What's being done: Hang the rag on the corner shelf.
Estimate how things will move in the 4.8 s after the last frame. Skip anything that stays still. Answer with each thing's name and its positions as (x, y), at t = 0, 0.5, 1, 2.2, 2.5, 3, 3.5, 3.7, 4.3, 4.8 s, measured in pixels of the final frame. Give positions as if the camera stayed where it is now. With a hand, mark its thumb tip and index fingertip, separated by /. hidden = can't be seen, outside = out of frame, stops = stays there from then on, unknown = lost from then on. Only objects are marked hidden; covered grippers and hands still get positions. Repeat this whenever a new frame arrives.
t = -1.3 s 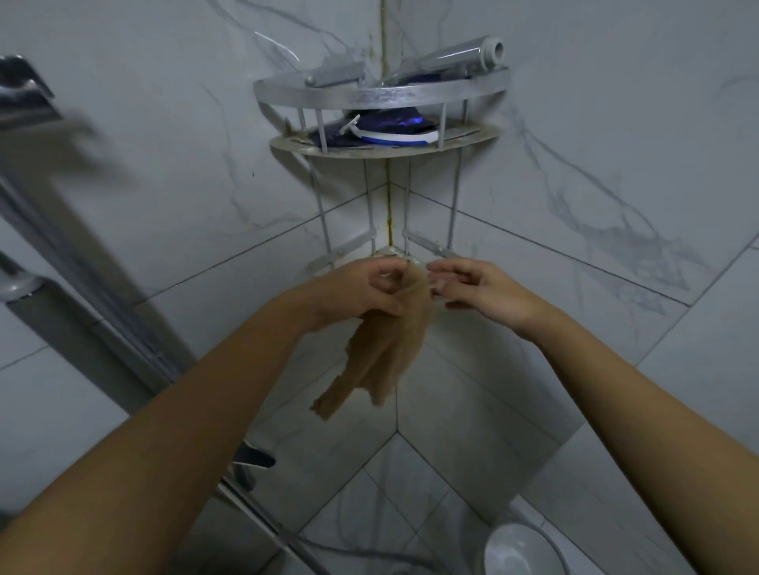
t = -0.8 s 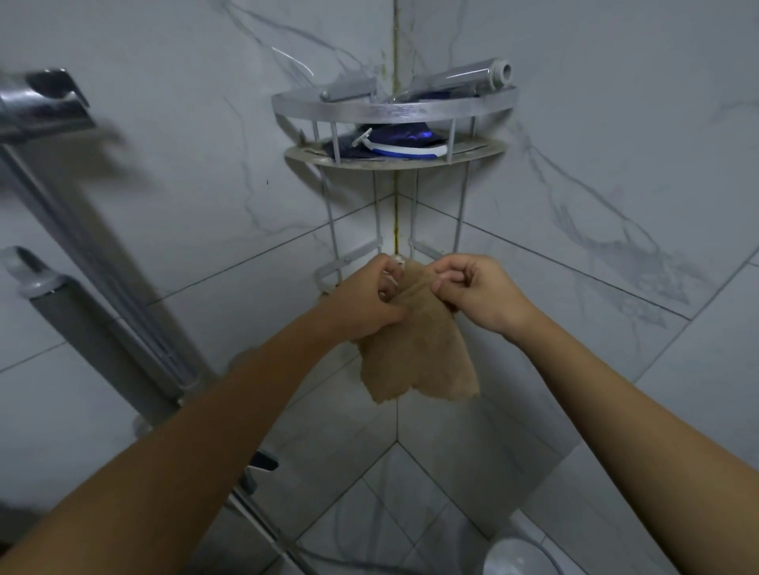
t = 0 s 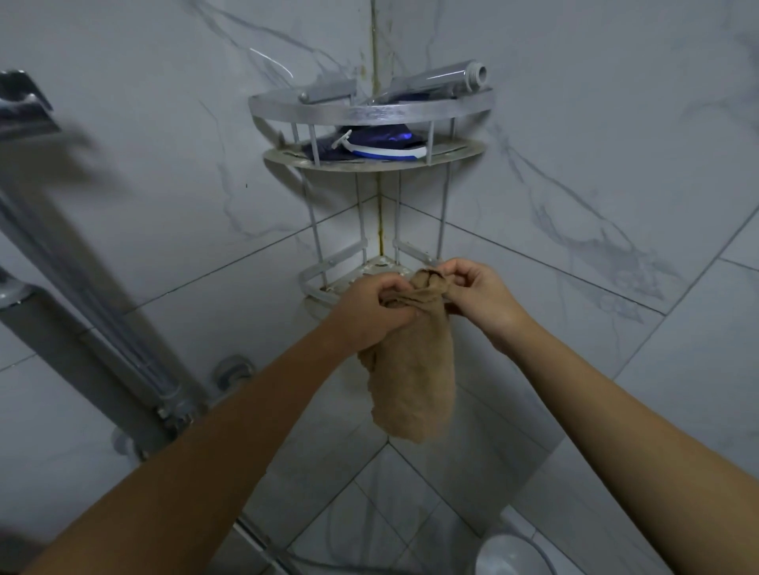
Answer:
tan cloth rag: (412, 359) (400, 352) (395, 347) (446, 312) (441, 317) (414, 314) (420, 312) (433, 310) (429, 319) (424, 306)
left hand: (413, 309)/(416, 301) (407, 320)/(406, 317) (382, 315)/(393, 305) (442, 298)/(429, 307) (430, 297)/(426, 298) (388, 279)/(385, 279) (407, 264)/(405, 263) (402, 259)/(395, 262) (425, 281)/(403, 285) (408, 247)/(407, 244)
right hand: (433, 286)/(426, 284) (435, 288)/(423, 298) (445, 282)/(429, 293) (444, 241)/(443, 254) (455, 243)/(451, 255) (419, 251)/(437, 255) (454, 247)/(458, 253) (449, 238)/(455, 246) (438, 274)/(435, 273) (445, 283)/(446, 269)

